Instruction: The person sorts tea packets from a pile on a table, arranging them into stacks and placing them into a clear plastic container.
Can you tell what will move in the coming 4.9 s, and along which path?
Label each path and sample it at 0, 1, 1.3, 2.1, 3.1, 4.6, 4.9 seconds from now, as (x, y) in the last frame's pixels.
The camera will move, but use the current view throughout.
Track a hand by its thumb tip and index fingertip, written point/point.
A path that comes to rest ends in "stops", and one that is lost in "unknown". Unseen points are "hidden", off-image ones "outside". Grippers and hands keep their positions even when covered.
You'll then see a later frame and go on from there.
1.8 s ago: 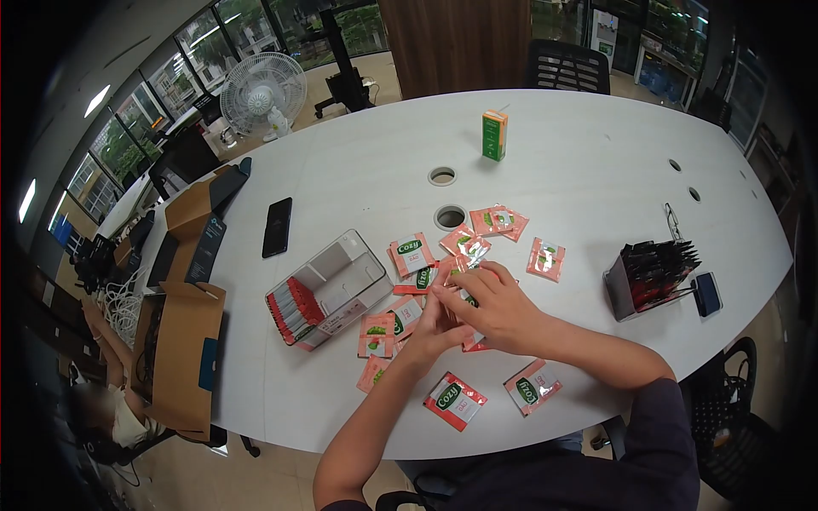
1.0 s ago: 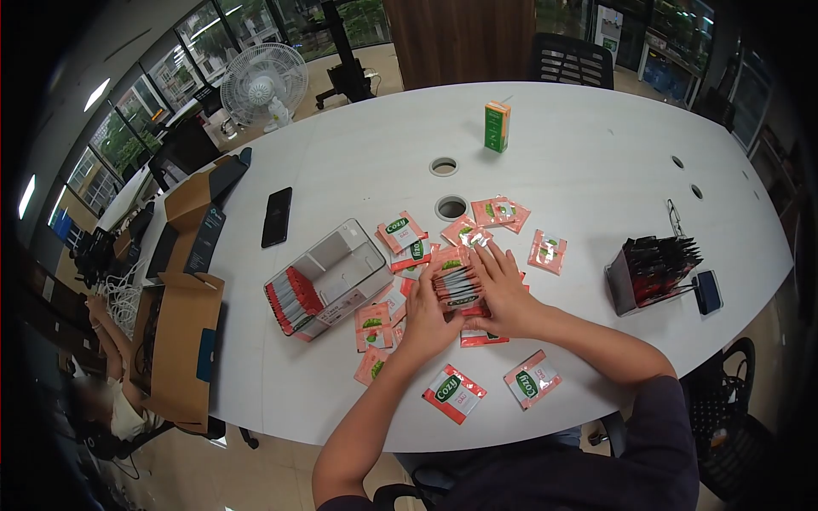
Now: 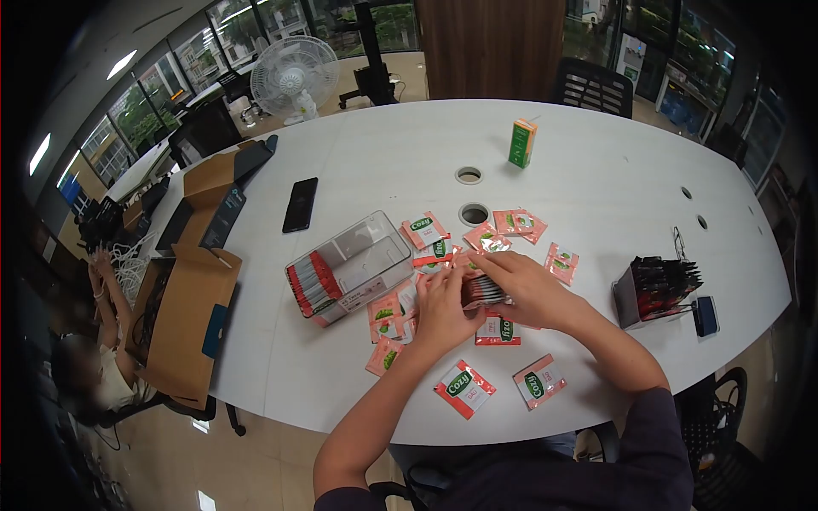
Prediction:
stack of pink tea packets: (481, 286) (336, 256) (326, 255) stops
left hand: (478, 311)/(468, 264) (457, 286)/(443, 258) (466, 299)/(454, 265) (471, 306)/(472, 281) (467, 297)/(474, 276) (389, 264)/(390, 236) (387, 255)/(371, 230)
right hand: (497, 310)/(472, 257) (355, 261)/(328, 241) (346, 253)/(317, 237) (349, 273)/(299, 229) (357, 261)/(347, 235) (433, 251)/(414, 226) (430, 238)/(420, 224)

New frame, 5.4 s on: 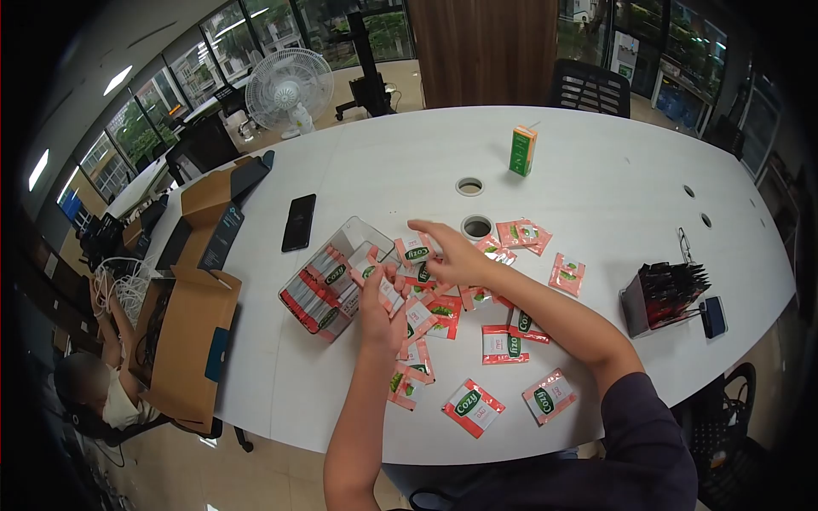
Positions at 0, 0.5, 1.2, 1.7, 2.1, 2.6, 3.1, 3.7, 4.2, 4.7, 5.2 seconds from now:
stack of pink tea packets: (380, 284) (371, 272) (372, 272) (380, 280) (348, 281) (357, 283) (401, 292) (348, 281) (351, 280) (384, 282) (353, 275)
pink Cozy tea packet: (414, 254) (430, 265) (418, 275) (384, 280) hidden hidden hidden hidden hidden hidden hidden
pink Cozy tea packet: (417, 318) (417, 318) (417, 318) (415, 319) (413, 319) (413, 248) (402, 291) hidden hidden hidden hidden
pink Cozy tea packet: (418, 360) (418, 360) (418, 360) (418, 360) (418, 360) (418, 360) (418, 360) (418, 360) (409, 356) (387, 277) hidden
left hand: (374, 269)/(377, 250) (379, 272)/(361, 247) (381, 272)/(369, 247) (372, 263)/(379, 247) (354, 274)/(334, 242) (353, 262)/(343, 251) (380, 261)/(399, 256) (354, 277)/(340, 241) (352, 269)/(340, 240) (390, 278)/(373, 243) (353, 272)/(340, 238)
right hand: (433, 260)/(413, 223) (442, 265)/(420, 245) (443, 273)/(423, 261) (401, 306)/(404, 301) (433, 330)/(417, 322) (433, 242)/(430, 237) (410, 323)/(384, 263) (406, 317)/(400, 300) (414, 342)/(403, 334) (395, 310)/(409, 310) (409, 350)/(389, 343)

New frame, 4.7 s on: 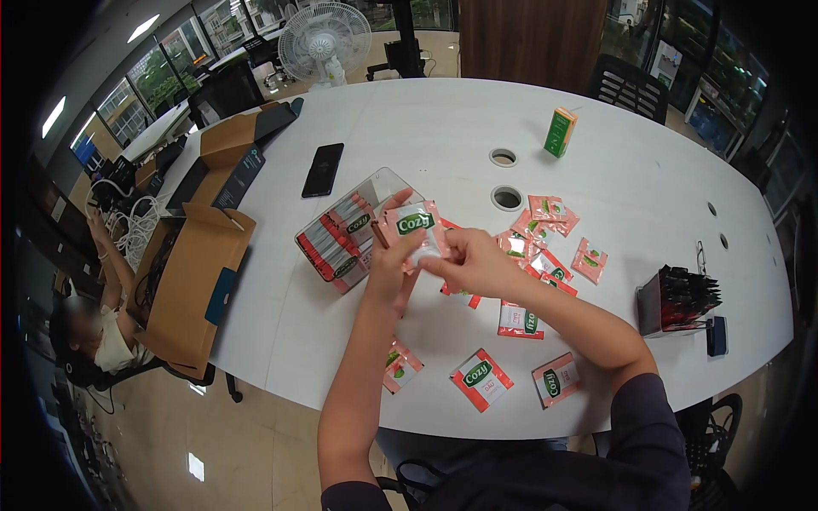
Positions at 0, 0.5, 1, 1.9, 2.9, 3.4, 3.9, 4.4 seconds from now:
stack of pink tea packets: (414, 234) (381, 224) (380, 224) (426, 252) (436, 252) (404, 231) stops
pink Cozy tea packet: (401, 304) (402, 312) (406, 286) (427, 252) hidden hidden hidden hidden
left hand: (423, 230)/(408, 193) (383, 219)/(372, 184) (382, 219)/(374, 187) (429, 230)/(440, 218) (444, 248)/(434, 213) (411, 237)/(413, 199) stops
right hand: (422, 264)/(435, 267) (426, 311)/(406, 301) (423, 286)/(407, 270) (440, 254)/(426, 218) (448, 284)/(417, 201) (417, 376)/(402, 372) (425, 365)/(412, 360) (431, 371)/(423, 367)

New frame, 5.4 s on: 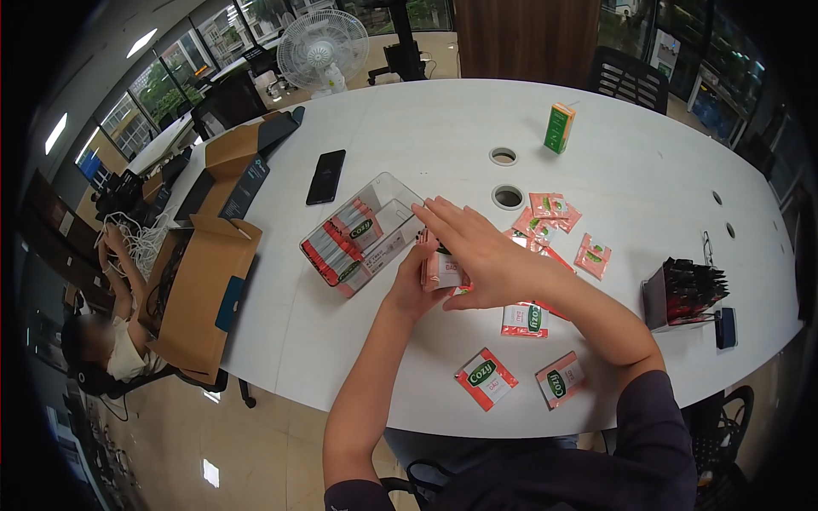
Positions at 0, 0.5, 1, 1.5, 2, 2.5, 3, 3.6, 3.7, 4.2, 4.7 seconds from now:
stack of pink tea packets: (442, 266) (443, 269) (437, 241) (448, 237) (456, 235) (457, 200) (371, 215) (369, 229) (368, 230) (355, 232) (365, 231)
left hand: (430, 244)/(458, 230) (433, 243)/(456, 225) (454, 250)/(443, 219) (448, 257)/(428, 225) (455, 256)/(432, 216) (456, 241)/(394, 198) (477, 252)/(457, 221) (482, 256)/(474, 236) (480, 255)/(472, 235) (478, 257)/(476, 248) (478, 257)/(477, 253)
right hand: (449, 285)/(418, 209) (457, 286)/(409, 220) (458, 259)/(418, 210) (461, 261)/(459, 187) (465, 254)/(438, 211) (454, 222)/(441, 175) (373, 232)/(349, 215) (373, 241)/(346, 224) (371, 241)/(345, 222) (369, 239)/(327, 225) (399, 254)/(377, 248)

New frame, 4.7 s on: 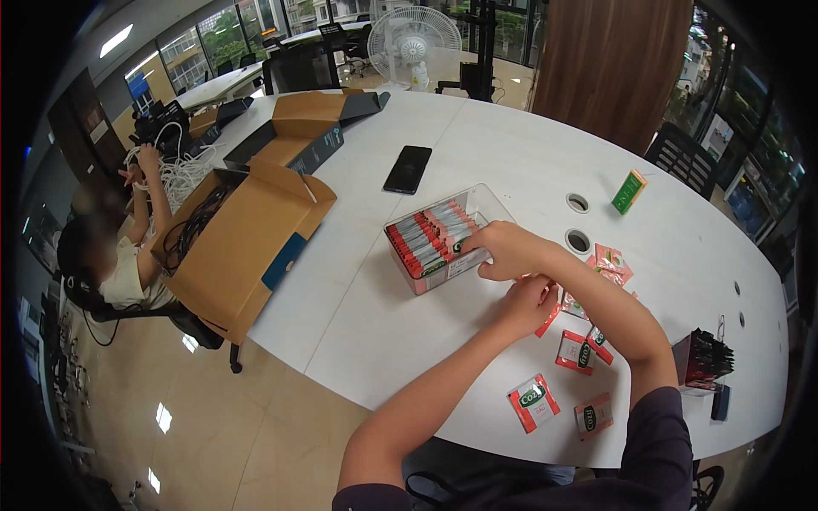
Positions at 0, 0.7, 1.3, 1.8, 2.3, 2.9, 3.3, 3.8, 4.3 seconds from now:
stack of pink tea packets: hidden hidden hidden hidden (579, 312) (542, 293) (551, 303) (537, 291) (566, 316)
pink Cozy tea packet: hidden hidden (591, 293) (588, 297) (586, 312) hidden hidden hidden hidden
pink Cozy tea packet: (602, 273) (602, 273) (602, 273) (602, 273) (602, 273) (602, 273) (602, 273) (580, 289) (577, 313)
left hand: (555, 288)/(554, 284) (553, 292)/(555, 285) (534, 283)/(545, 256) (545, 292)/(546, 269) (569, 287)/(573, 287) (533, 261)/(558, 265) (559, 286)/(564, 275) (539, 266)/(549, 262) (561, 281)/(577, 292)
right hand: (489, 266)/(466, 254) (485, 269)/(467, 263) (577, 243)/(564, 234) (584, 304)/(580, 277) (575, 320)/(583, 311) (585, 299)/(588, 289) (589, 315)/(592, 300) (577, 303)/(577, 295) (578, 316)/(586, 320)

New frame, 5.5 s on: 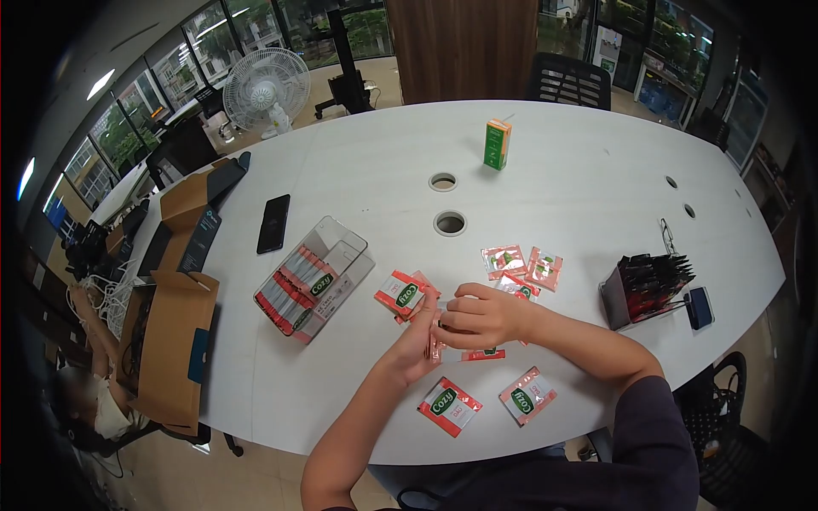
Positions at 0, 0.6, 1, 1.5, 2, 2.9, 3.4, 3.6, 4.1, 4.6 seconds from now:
stack of pink tea packets: (440, 335) (437, 326) (420, 306) (411, 305) (404, 301) (435, 333) (441, 325) (439, 326) (442, 326) (417, 304)
pink Cozy tea packet: (502, 261) (502, 261) (488, 264) (472, 275) (477, 279) (466, 316) (443, 321) hidden hidden hidden
pink Cozy tea packet: (543, 268) (543, 268) (543, 268) (543, 268) (543, 268) (543, 268) (543, 268) (543, 268) (543, 268) (526, 259)
left hand: (416, 291)/(458, 302) (444, 314)/(451, 300) (426, 301)/(431, 276) (417, 297)/(426, 272) (409, 292)/(414, 268) (411, 298)/(460, 295) (452, 335)/(463, 303) (447, 328)/(459, 301) (449, 329)/(458, 294) (417, 294)/(427, 273)
right hand: (446, 330)/(442, 330) (442, 354)/(415, 285) (488, 275)/(490, 251) (478, 281)/(464, 260) (480, 285)/(472, 268) (465, 288)/(463, 283) (448, 322)/(429, 263) (456, 348)/(426, 274) (464, 357)/(420, 289) (544, 278)/(535, 257)

